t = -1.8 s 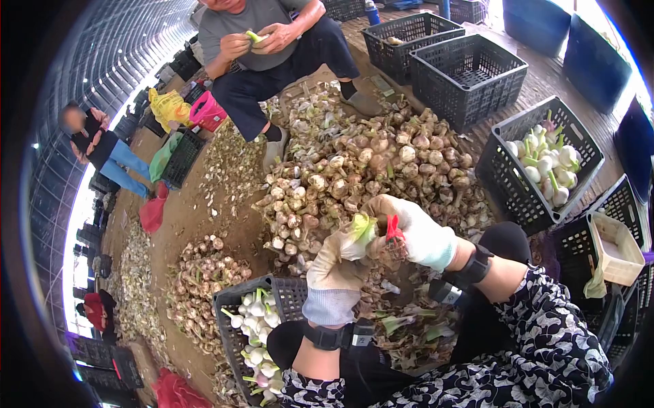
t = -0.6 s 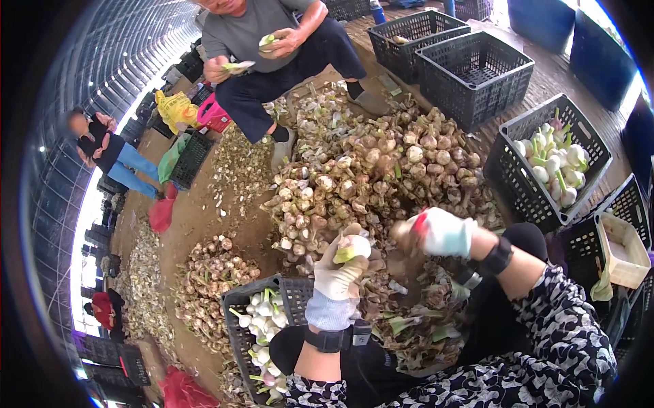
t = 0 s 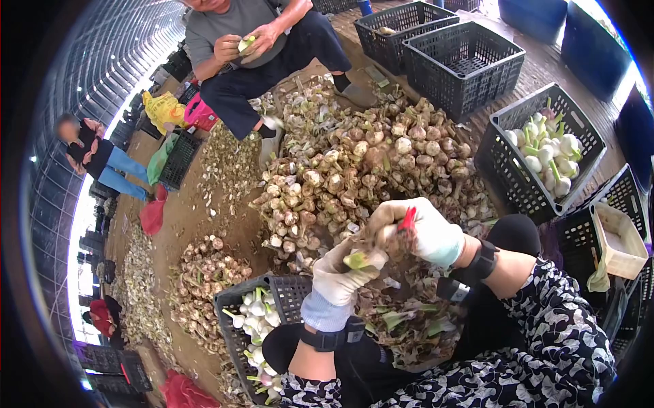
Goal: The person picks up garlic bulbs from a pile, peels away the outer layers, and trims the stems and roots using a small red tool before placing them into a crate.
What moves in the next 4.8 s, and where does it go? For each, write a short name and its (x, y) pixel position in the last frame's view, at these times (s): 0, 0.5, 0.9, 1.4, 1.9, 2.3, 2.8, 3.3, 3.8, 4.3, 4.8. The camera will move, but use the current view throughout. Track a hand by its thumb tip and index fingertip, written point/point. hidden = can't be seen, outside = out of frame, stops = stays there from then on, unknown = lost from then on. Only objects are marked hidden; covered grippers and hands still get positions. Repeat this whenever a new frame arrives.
small red knife: (407, 220) (437, 170) (387, 259) (425, 193) (396, 259) (395, 208) (395, 251) (394, 212) (393, 222) (385, 251) (421, 178)
white garlic bulb with green stem: (364, 257) (345, 250) (358, 255) (355, 249) (368, 261) (371, 240) (377, 259) (376, 250) (378, 261) (363, 252) (372, 240)
left hand: (375, 270)/(369, 238) (347, 243)/(343, 219) (378, 256)/(359, 231) (362, 256)/(349, 221) (382, 264)/(361, 218) (375, 253)/(357, 214) (390, 267)/(368, 222) (379, 254)/(356, 212) (380, 269)/(367, 217) (356, 251)/(360, 249) (350, 245)/(348, 248)
right hand: (383, 238)/(373, 235) (398, 195)/(391, 190) (368, 264)/(360, 242) (383, 214)/(383, 218) (380, 252)/(362, 238) (381, 230)/(375, 221) (378, 254)/(373, 241) (377, 226)/(375, 228) (383, 246)/(379, 241) (381, 243)/(376, 232) (401, 190)/(396, 200)

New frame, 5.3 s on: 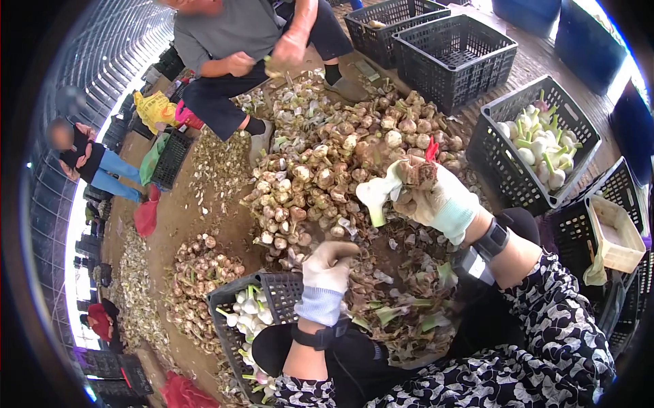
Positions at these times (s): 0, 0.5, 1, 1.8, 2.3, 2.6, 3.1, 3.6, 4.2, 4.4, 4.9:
small red knife: (430, 152) (447, 131) (386, 218) (336, 261) (353, 223) (376, 222) (301, 246) (308, 229) (305, 211) (305, 211) (302, 223)
white garlic bulb with green stem: (373, 197) (353, 235) (330, 249) (302, 300) (311, 291) (329, 266) hidden hidden hidden hidden hidden
brown unpeeled garlic bulb: hidden hidden hidden hidden hidden hidden hidden hidden hidden (294, 237) (282, 218)
left hand: (350, 259)/(346, 240) (348, 246)/(360, 237) (329, 260)/(347, 250) (310, 315)/(323, 301) (308, 306)/(332, 303) (333, 277)/(346, 276) (303, 297)/(270, 288) (311, 277)/(294, 260) (320, 266)/(311, 254) (317, 265)/(309, 254) (283, 261)/(279, 252)
right hand: (412, 166)/(403, 174) (420, 144)/(408, 145) (345, 236)/(331, 212) (294, 271)/(295, 256) (349, 222)/(337, 213) (365, 240)/(350, 215) (291, 269)/(284, 263) (311, 247)/(314, 242) (302, 236)/(302, 236) (295, 237)/(291, 235) (296, 228)/(292, 227)

